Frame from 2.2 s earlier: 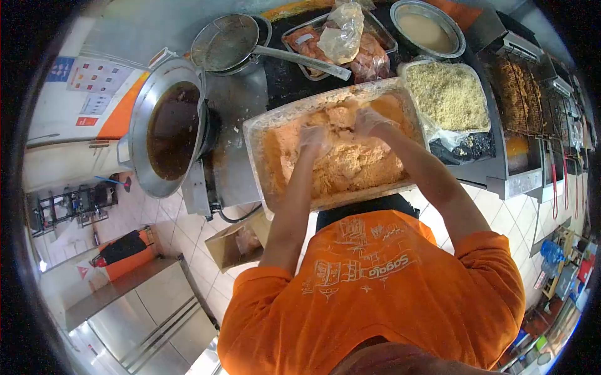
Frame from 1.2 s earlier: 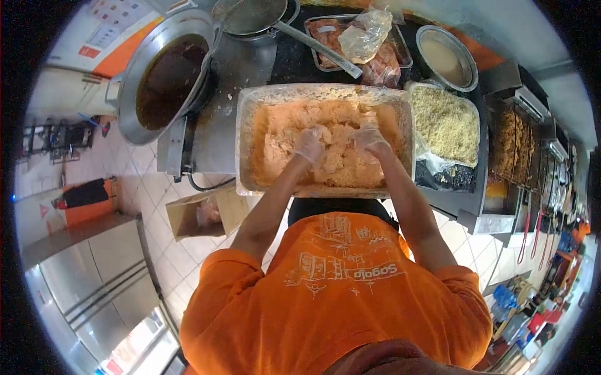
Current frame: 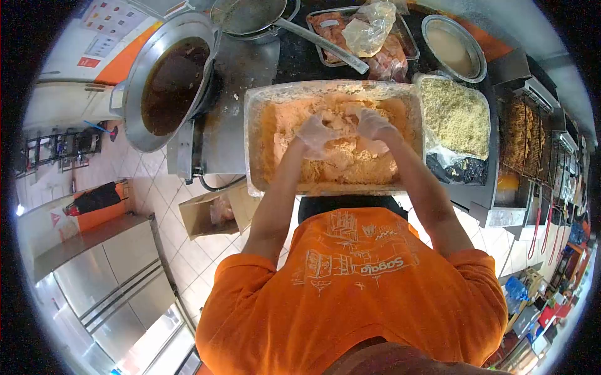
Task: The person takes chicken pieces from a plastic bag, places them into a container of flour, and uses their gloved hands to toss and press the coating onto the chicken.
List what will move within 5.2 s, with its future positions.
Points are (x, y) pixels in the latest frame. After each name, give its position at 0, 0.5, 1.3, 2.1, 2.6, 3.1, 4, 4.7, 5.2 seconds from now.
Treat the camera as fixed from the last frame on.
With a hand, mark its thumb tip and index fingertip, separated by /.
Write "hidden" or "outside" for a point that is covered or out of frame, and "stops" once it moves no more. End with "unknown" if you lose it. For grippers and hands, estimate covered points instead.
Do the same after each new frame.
flour-coated chicken piece: (340, 128) (330, 131) (340, 122) (340, 117) (354, 129) (345, 130) (364, 139) (355, 124) (326, 145)
left hand: (335, 133)/(337, 115) (326, 121)/(318, 112) (329, 128)/(324, 112) (336, 103)/(335, 101) (343, 129)/(335, 122) (323, 122)/(312, 112) (357, 138)/(343, 133) (343, 125)/(342, 118) (313, 136)/(311, 126)
right hand: (354, 120)/(350, 110) (340, 123)/(340, 124) (346, 132)/(353, 124) (354, 109)/(358, 107) (376, 106)/(381, 104) (378, 121)/(386, 121) (374, 121)/(374, 118) (369, 123)/(368, 118) (337, 137)/(349, 136)

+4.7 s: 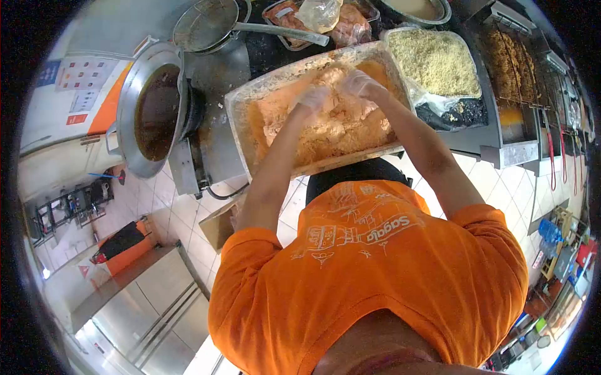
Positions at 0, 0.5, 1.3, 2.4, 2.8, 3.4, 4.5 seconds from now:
flour-coated chicken piece: (336, 96) (315, 123) (323, 102) (329, 104) (331, 101) (334, 111) (334, 127)
left hand: (325, 101)/(323, 94) (300, 119)/(296, 111) (311, 92)/(297, 90) (311, 96)/(308, 100) (316, 99)/(313, 94) (316, 109)/(309, 113) (320, 128)/(313, 127)
right hand: (348, 90)/(347, 86) (321, 113)/(333, 108) (322, 89)/(330, 84) (345, 86)/(348, 86) (353, 95)/(354, 90) (355, 95)/(360, 93) (326, 116)/(335, 106)

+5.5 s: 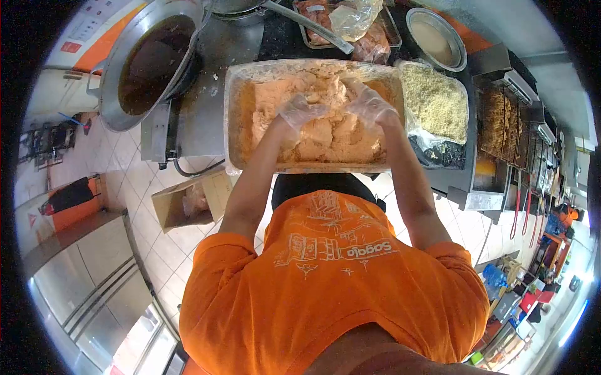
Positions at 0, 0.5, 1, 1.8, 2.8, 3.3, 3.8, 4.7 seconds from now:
flour-coated chicken piece: (336, 98) (332, 97) (323, 81) stops
flour-coated chicken piece: hidden hidden (327, 124) (333, 119) (334, 117) (321, 112) (345, 124) (335, 125)
left hand: (322, 103)/(320, 106) (326, 123)/(316, 116) (317, 133)/(303, 113) (318, 111)/(307, 113) (327, 136)/(318, 127) (323, 101)/(318, 103) (327, 125)/(326, 122) (318, 120)/(314, 114)
right hand: (344, 103)/(346, 87) (346, 117)/(344, 114) (349, 124)/(353, 122) (343, 116)/(357, 113) (347, 121)/(350, 116) (330, 111)/(329, 107) (365, 124)/(372, 126) (357, 107)/(357, 104)

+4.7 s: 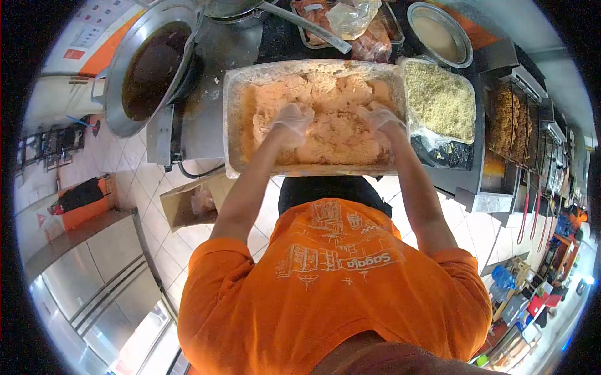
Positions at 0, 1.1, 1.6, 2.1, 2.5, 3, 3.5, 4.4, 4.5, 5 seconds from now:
flour-coated chicken piece: (335, 127) (333, 119) (312, 125) (312, 112) hidden hidden hidden (307, 113) (301, 114) (288, 141)
left hand: (317, 122)/(313, 116) (323, 123)/(320, 118) (290, 101)/(278, 95) (319, 107)/(311, 106) (308, 97)/(294, 97) (301, 75)/(300, 80) (287, 79)/(289, 80) (290, 86)/(288, 95) (292, 86)/(294, 96) (263, 84)/(261, 92)
right hand: (356, 108)/(356, 105) (347, 113)/(350, 113) (340, 114)/(345, 106) (324, 120)/(331, 119) (351, 107)/(355, 108) (358, 87)/(355, 88) (319, 92)/(325, 91) (345, 118)/(339, 102) (330, 117)/(320, 105) (317, 94)/(326, 85)

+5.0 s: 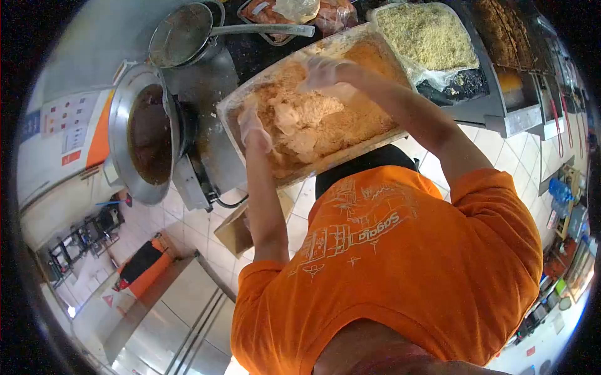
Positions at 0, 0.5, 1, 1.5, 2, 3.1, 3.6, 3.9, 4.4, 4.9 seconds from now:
flour-coated chicken piece: (302, 141) (302, 141) (315, 141) (310, 132) (316, 136) (320, 133) (319, 134) (328, 125) stops
left hand: (254, 101)/(256, 107) (284, 126)/(286, 126) (298, 130)/(302, 125) (294, 146)/(296, 134) (302, 117)/(302, 119) (306, 124)/(302, 127) (299, 130)/(299, 125) (314, 139)/(309, 137) (316, 123)/(314, 126) (309, 134)/(304, 133)
right hand: (305, 87)/(311, 74) (353, 115)/(370, 99) (347, 125)/(347, 115) (318, 127)/(312, 107) (322, 120)/(336, 117) (316, 117)/(317, 116) (317, 106)/(318, 94) (334, 115)/(342, 106) (325, 101)/(318, 102) (331, 110)/(338, 106)

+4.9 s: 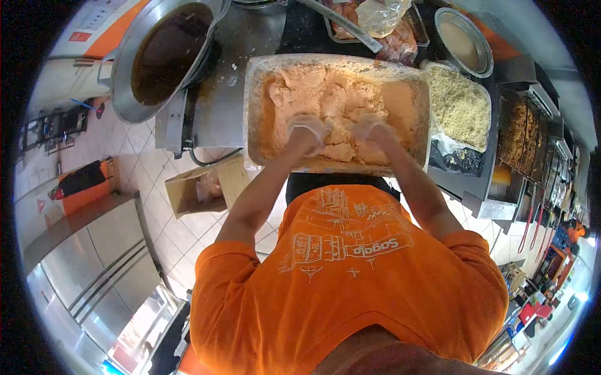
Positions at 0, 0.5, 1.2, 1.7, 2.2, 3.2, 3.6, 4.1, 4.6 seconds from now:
flour-coated chicken piece: (338, 136) (337, 133) (331, 129) (334, 134) (340, 135) (329, 132) (326, 124) (351, 133) (342, 124)
left hand: (317, 132)/(313, 129) (330, 106)/(330, 113) (322, 129)/(312, 119) (324, 129)/(318, 126) (333, 105)/(324, 102) (312, 129)/(306, 127) (313, 118)/(312, 115) (337, 138)/(329, 129) (337, 126)/(325, 122)
right hand: (350, 123)/(357, 122) (349, 115)/(346, 110) (342, 123)/(350, 121) (345, 122)/(340, 118) (384, 109)/(392, 100) (344, 129)/(343, 105) (334, 110)/(337, 106) (356, 136)/(357, 125) (351, 128)/(356, 117)

